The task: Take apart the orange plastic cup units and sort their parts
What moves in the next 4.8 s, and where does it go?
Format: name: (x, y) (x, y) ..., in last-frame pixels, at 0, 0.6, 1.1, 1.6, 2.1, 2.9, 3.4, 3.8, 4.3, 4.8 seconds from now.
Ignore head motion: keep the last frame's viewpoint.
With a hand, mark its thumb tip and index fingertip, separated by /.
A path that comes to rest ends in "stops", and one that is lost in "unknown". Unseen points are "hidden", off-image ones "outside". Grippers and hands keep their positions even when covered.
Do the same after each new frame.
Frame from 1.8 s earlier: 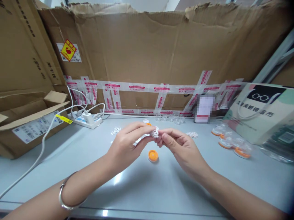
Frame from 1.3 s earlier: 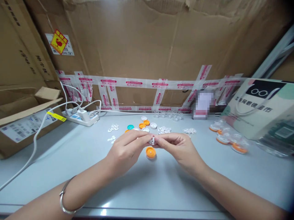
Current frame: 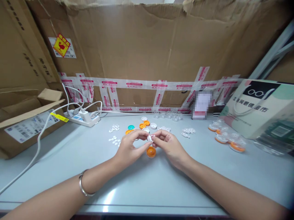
white perforated plastic piece: (150, 138) (138, 128) (145, 131) (149, 138) (149, 142) (150, 142) (161, 128) (167, 129) hidden hidden
white perforated plastic piece: (152, 137) (171, 129) (163, 129) hidden hidden hidden hidden hidden hidden hidden
left hand: (150, 142)/(151, 137) (142, 130)/(142, 127) (144, 134)/(143, 130) (148, 142)/(150, 137) (144, 143)/(151, 139) (145, 145)/(152, 144) (146, 136)/(149, 136) (147, 135)/(147, 134) (150, 142)/(148, 137) (146, 138)/(148, 138)
right hand: (150, 138)/(152, 139) (170, 127)/(171, 128) (162, 127)/(163, 130) (150, 138)/(152, 140) (151, 138)/(147, 140) (151, 139)/(147, 138) (161, 127)/(160, 128) (165, 125)/(166, 127) (168, 126)/(170, 128) (175, 123)/(175, 123)

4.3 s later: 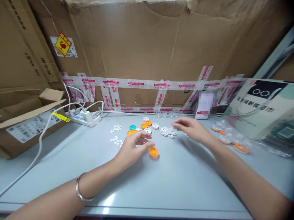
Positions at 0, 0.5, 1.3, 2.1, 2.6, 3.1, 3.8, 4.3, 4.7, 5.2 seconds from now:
orange plastic cap: (153, 153) (153, 153) (153, 153) (155, 148) (157, 132) stops
small white gear: hidden hidden hidden hidden hidden hidden hidden (150, 155) (140, 138) (114, 149)
left hand: (153, 143)/(152, 138) (149, 139)/(151, 139) (154, 155)/(153, 143) (152, 162)/(150, 155) (151, 162)/(153, 154) (153, 160)/(152, 152) (153, 155)/(153, 157) (152, 156)/(150, 155) (140, 143)/(138, 142) (113, 151)/(114, 147)
right hand: (172, 127)/(173, 129) (178, 123)/(178, 123) (163, 132)/(161, 128) (155, 152)/(154, 147) (157, 135)/(157, 129) (159, 148)/(155, 141) (153, 160)/(156, 152) (153, 159)/(156, 153) (153, 162)/(155, 154) (153, 165)/(153, 155)

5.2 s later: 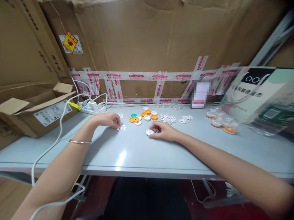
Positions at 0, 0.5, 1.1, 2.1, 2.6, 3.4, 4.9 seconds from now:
left hand: (118, 129)/(119, 127) (151, 135)/(152, 131) (150, 135)/(148, 131) (147, 134)/(148, 129) (134, 115)/(135, 117) (130, 112)/(131, 114) (128, 112)/(130, 115)
right hand: (150, 137)/(150, 132) (152, 139)/(149, 132) (150, 133)/(150, 133) (151, 126)/(153, 126) (173, 97)/(174, 104) (168, 118)/(166, 119) (169, 114)/(166, 115)

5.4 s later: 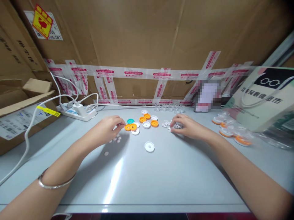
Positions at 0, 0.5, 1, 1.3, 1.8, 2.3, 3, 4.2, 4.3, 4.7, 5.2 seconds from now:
white round plastic base: (149, 147) (149, 147) (149, 147) (149, 146) (153, 141) (153, 137) (151, 135) hidden hidden hidden (126, 118)
left hand: (124, 125)/(126, 128) (119, 124)/(121, 126) (107, 138)/(108, 141) (104, 154)/(105, 151) (105, 144)/(109, 148) (106, 143)/(108, 145) (142, 140)/(149, 136) (135, 127)/(137, 125) (136, 130)/(139, 128) (135, 127)/(140, 127) (144, 135)/(148, 128)
right hand: (172, 130)/(171, 128) (167, 129)/(162, 125) (161, 131)/(159, 130) (151, 153)/(149, 142) (156, 146)/(151, 140) (154, 142)/(151, 134) (151, 141)/(147, 129) (156, 140)/(154, 143) (156, 141)/(154, 144) (156, 141)/(154, 142) (154, 135)/(152, 137)

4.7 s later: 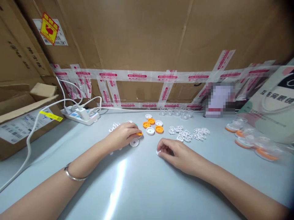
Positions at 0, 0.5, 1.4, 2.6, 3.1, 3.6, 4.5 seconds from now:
small white plastic pin: (158, 152) (156, 147) (153, 157) (101, 125) hidden hidden hidden
left hand: (137, 135)/(143, 135) (147, 145)/(151, 137) (152, 161)/(152, 159) (103, 125)/(102, 124) (116, 124)/(118, 123) (147, 153)/(150, 155) (87, 138)/(87, 141)
right hand: (161, 153)/(159, 154) (158, 146)/(156, 148) (156, 161)/(157, 157) (158, 155)/(158, 154) (151, 153)/(155, 148) (149, 151)/(155, 148) (152, 148)/(154, 147)

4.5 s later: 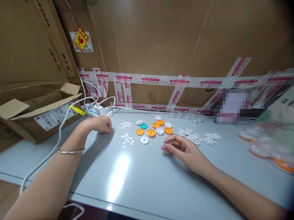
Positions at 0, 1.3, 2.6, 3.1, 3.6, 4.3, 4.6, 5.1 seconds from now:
clear cup unit with orange cap: (261, 149) (261, 149) (261, 149) (261, 149) (261, 149) (261, 149) (263, 151) (205, 160)
left hand: (107, 132)/(106, 134) (131, 133)/(130, 133) (133, 140)/(127, 131) (106, 125)/(106, 126) (110, 133)/(108, 132) (111, 128)/(111, 131) (113, 127)/(113, 130) (138, 126)/(137, 127)
right hand: (166, 144)/(166, 144) (167, 143)/(167, 147) (167, 142)/(166, 146) (170, 140)/(169, 143) (201, 118)/(200, 119) unknown

